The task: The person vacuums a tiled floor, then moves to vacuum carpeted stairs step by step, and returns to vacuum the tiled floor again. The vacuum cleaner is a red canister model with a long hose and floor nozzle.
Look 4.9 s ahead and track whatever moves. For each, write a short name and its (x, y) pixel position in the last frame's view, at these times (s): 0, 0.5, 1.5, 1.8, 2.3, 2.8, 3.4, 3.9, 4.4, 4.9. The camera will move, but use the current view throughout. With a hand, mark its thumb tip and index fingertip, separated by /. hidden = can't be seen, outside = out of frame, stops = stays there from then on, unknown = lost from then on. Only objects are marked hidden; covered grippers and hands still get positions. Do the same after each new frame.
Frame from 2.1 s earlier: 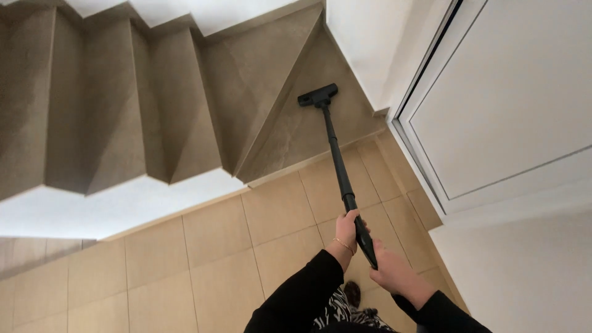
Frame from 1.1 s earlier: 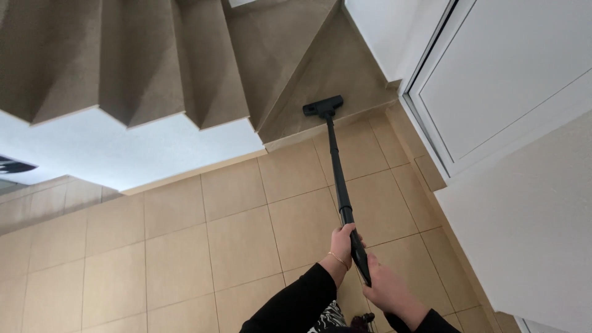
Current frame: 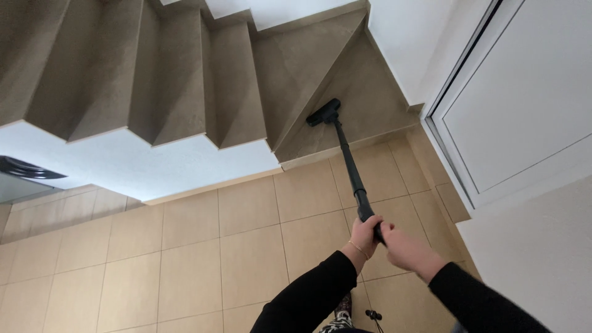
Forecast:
black vacuum wand with floor nozzle: (352, 168) (387, 154) (378, 236) (381, 268) (408, 305) (372, 251) (338, 154) (296, 100) (265, 53) (262, 34)
left hand: (388, 214)/(377, 216) (436, 193)/(425, 196) (415, 290)/(408, 296) (424, 323)/(415, 324) outside (423, 305)/(404, 302) (386, 198)/(372, 199) (326, 136)/(317, 138) (287, 80)/(279, 83) (284, 62)/(276, 66)
right hand: (391, 248)/(385, 231) (458, 225)/(446, 210) (436, 332)/(416, 293) outside outside outside/(420, 313) (388, 236)/(381, 209) (325, 166)/(327, 150) (284, 107)/(287, 97) (280, 87)/(285, 78)

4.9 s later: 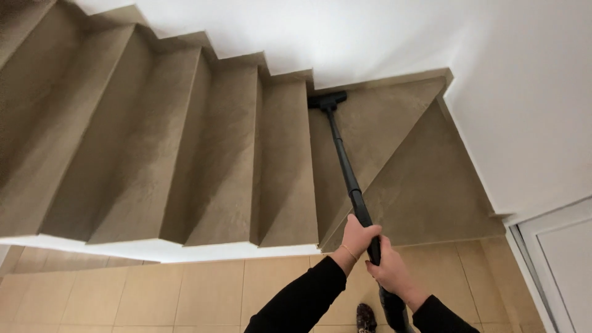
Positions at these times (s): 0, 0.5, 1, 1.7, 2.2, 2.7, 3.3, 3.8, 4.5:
black vacuum wand with floor nozzle: (349, 174) (344, 197) (393, 270) outside (422, 282) (386, 192) (395, 184) (427, 204) (432, 231)
left hand: (378, 228)/(363, 225) (367, 260)/(355, 251) outside outside outside (412, 267)/(399, 255) (433, 262)/(412, 252) (473, 324)/(451, 285) outside
right hand: (367, 261)/(373, 239) (358, 291)/(363, 268) outside outside outside (392, 286)/(402, 275) (408, 274)/(413, 266) (444, 270)/(446, 271) (445, 242)/(426, 253)

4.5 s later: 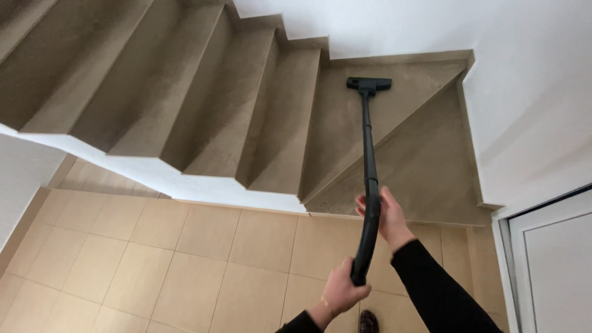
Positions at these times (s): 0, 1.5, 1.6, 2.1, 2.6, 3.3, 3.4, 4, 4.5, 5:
black vacuum wand with floor nozzle: (371, 174) (386, 119) (392, 110) (394, 102) (353, 133) (258, 220) (258, 218) (299, 153) (317, 123) (318, 135)
left hand: (366, 287)/(354, 275) (359, 212)/(354, 202) (368, 201)/(362, 194) (377, 139)/(375, 145) (329, 177)/(325, 182) (216, 298)/(212, 304) (217, 294)/(213, 300) (281, 203)/(280, 211) (307, 155)/(304, 164) (318, 148)/(318, 159)
right hand: (383, 187)/(365, 194) (375, 129)/(373, 134) (380, 120)/(379, 126) (379, 118)/(379, 123) (340, 146)/(344, 150) (244, 237)/(250, 240) (245, 236)/(249, 238) (288, 167)/(296, 169) (309, 136)/(319, 138) (307, 146)/(313, 154)

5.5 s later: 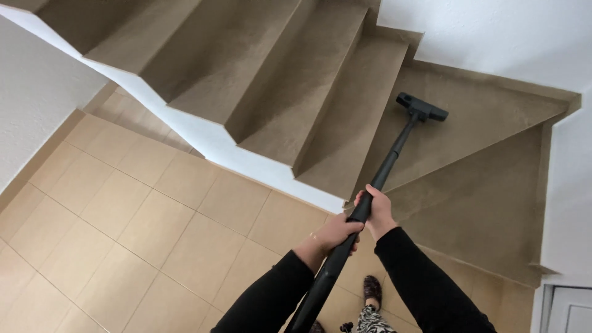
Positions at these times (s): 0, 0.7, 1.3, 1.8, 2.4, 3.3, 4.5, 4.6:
black vacuum wand with floor nozzle: (377, 183) (288, 228) (312, 174) (351, 106) (355, 104) (293, 274) outside outside
left hand: (365, 225)/(359, 229) (263, 302)/(262, 302) (293, 218)/(293, 224) (343, 138)/(342, 149) (348, 145)/(348, 154) outside outside outside
right hand: (365, 186)/(363, 193) (277, 235)/(276, 246) (299, 179)/(299, 187) (337, 115)/(338, 122) (340, 121)/(342, 125) (276, 292)/(279, 299) outside outside

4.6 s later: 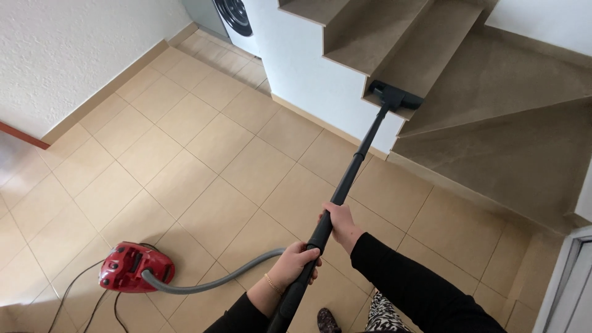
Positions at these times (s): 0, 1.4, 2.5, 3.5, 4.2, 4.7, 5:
black vacuum wand with floor nozzle: (344, 187) (312, 186) (351, 84) outside outside outside outside
left hand: (318, 251)/(316, 255) (281, 279)/(276, 278) (339, 147)/(333, 148) (375, 26)/(375, 35) (401, 0)/(398, 9) outside outside
right hand: (324, 204)/(328, 209) (288, 212)/(294, 218) (332, 111)/(335, 115) (369, 18)/(373, 20) outside outside outside

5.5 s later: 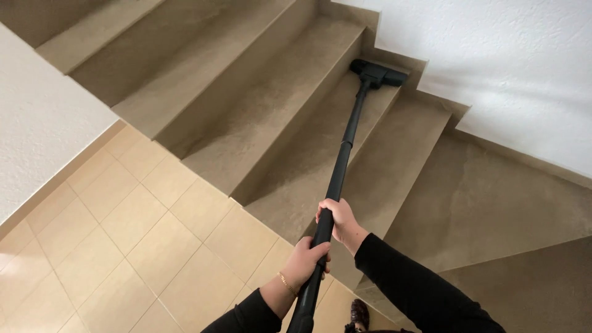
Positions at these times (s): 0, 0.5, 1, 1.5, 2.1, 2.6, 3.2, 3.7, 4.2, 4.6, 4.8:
black vacuum wand with floor nozzle: (339, 176) (278, 249) (237, 314) (242, 307) (232, 305) outside outside outside outside (150, 281) (177, 247)
left hand: (329, 245)/(325, 247) outside outside outside outside outside outside outside outside outside outside
right hand: (319, 204)/(324, 212) (255, 288)/(259, 296) outside (227, 330)/outside (214, 331)/(225, 327) outside outside outside outside (131, 324)/(138, 326) (160, 284)/(168, 284)

